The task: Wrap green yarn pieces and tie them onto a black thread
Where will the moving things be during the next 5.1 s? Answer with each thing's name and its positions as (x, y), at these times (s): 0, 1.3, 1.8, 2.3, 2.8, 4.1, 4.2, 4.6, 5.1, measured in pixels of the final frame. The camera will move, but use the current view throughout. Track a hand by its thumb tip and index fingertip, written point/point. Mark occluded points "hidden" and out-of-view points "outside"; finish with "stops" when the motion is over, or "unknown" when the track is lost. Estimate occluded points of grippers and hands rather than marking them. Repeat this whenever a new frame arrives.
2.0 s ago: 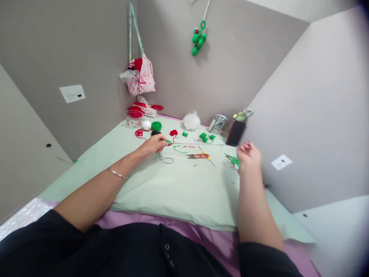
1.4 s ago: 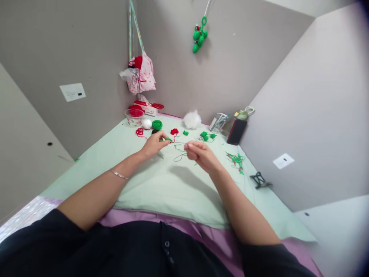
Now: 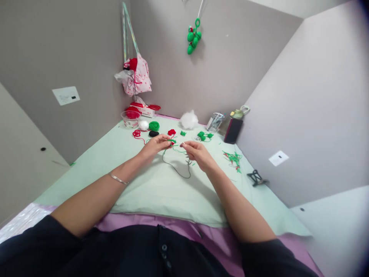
left hand: (172, 142)/(171, 141) (176, 148)/(172, 147) (177, 148)/(175, 147) (178, 149)/(176, 148) (174, 143)/(171, 142) (176, 145)/(172, 144) (177, 146)/(172, 144) stops
right hand: (183, 144)/(182, 147) (174, 151)/(178, 153) (181, 145)/(182, 149) (177, 149)/(179, 151) (180, 145)/(181, 146) (182, 147)/(181, 149) stops

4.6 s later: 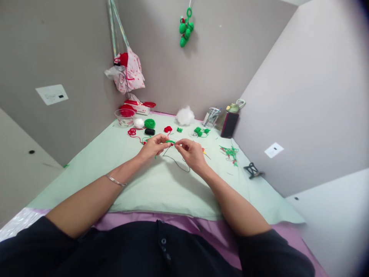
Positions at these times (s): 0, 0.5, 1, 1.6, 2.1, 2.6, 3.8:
black thread: (180, 165) (180, 165) (179, 165) (178, 161) (173, 160) (170, 161) (170, 162)
orange thread snips: (201, 149) (201, 149) (201, 149) (201, 149) (191, 145) (183, 139) (178, 145)
right hand: (176, 145)/(175, 148) (177, 147)/(175, 149) (175, 145)/(175, 148) (192, 143)/(189, 144) (194, 150)/(192, 147) (183, 140)/(178, 142) (180, 148)/(176, 149)

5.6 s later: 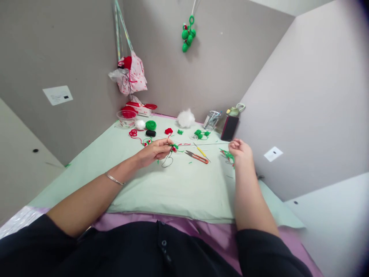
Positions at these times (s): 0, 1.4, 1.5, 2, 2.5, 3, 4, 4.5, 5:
black thread: (199, 145) (203, 143) (203, 143) (183, 159) (184, 163) (183, 161) (181, 157) stops

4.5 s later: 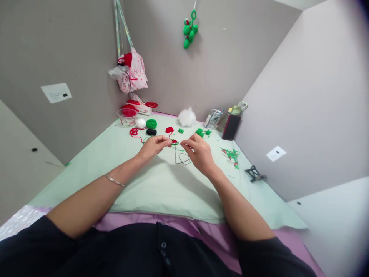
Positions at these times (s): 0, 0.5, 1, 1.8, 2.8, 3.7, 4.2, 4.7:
small green and red crochet piece: (175, 142) (175, 144) (176, 145) (173, 147) (175, 142) (174, 144) (168, 138) (176, 141)
black thread: (182, 157) (183, 158) (183, 158) (177, 164) (177, 156) (177, 159) (175, 183) (178, 179)
sewing needle: (179, 143) (180, 144) (180, 145) hidden (178, 145) (183, 178) (189, 217) (185, 176)
left hand: (173, 141)/(172, 144) (174, 144)/(174, 147) (176, 146)/(176, 148) (176, 149)/(174, 149) (175, 145)/(171, 144) (175, 146)/(171, 145) (168, 140)/(165, 140) (175, 145)/(174, 144)
right hand: (184, 144)/(180, 146) (183, 144)/(180, 146) (181, 145)/(183, 147) (176, 149)/(173, 150) (177, 146)/(178, 145) (177, 149)/(176, 151) (192, 216)/(190, 216) (179, 145)/(178, 149)

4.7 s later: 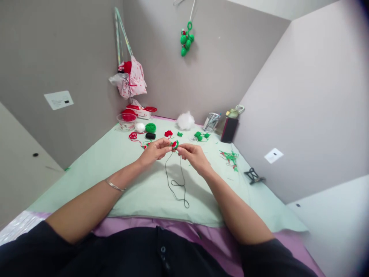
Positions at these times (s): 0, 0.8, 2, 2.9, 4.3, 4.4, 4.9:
small green and red crochet piece: (175, 145) (172, 146) (171, 146) (176, 146) (173, 151) (173, 152) (158, 140)
black thread: (176, 182) (177, 183) (177, 183) (177, 182) (176, 183) (176, 183) (201, 141)
sewing needle: (183, 179) (180, 146) (179, 149) hidden hidden hidden (261, 136)
left hand: (174, 148)/(172, 147) (173, 144)/(168, 145) (172, 148)/(170, 146) (173, 147)/(174, 145) (174, 149)/(170, 151) (173, 149)/(168, 151) (162, 140)/(155, 141)
right hand: (178, 148)/(177, 152) (182, 148)/(178, 142) (181, 151)/(179, 155) (180, 147)/(179, 148) (176, 152)/(174, 152) (178, 149)/(176, 151) (260, 128)/(258, 136)

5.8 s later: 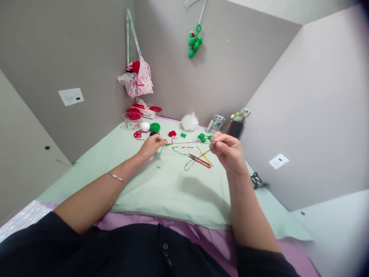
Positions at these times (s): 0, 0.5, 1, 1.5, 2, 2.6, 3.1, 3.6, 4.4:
small green and red crochet piece: (166, 143) (170, 147) (179, 150) (176, 148) (176, 147) (178, 150) (178, 149) (178, 149) (177, 152)
black thread: (193, 154) (189, 179) (182, 175) (182, 174) (181, 173) stops
sewing needle: (210, 142) (193, 149) (190, 148) (187, 146) (183, 147) (183, 148) (183, 149) (181, 149) hidden
left hand: (168, 142)/(163, 143) (172, 143)/(169, 142) (179, 150)/(177, 150) (177, 147)/(173, 148) (176, 147)/(172, 148) (178, 149)/(175, 151) (177, 148)/(179, 149) (177, 148)/(178, 149) (179, 153)/(175, 153)
right hand: (215, 144)/(213, 144) (197, 149)/(195, 155) (181, 151)/(180, 155) (191, 148)/(186, 143) (188, 149)/(184, 151) (187, 150)/(183, 152) (185, 151)/(184, 151) (185, 151)/(182, 151) (181, 153)/(179, 154)

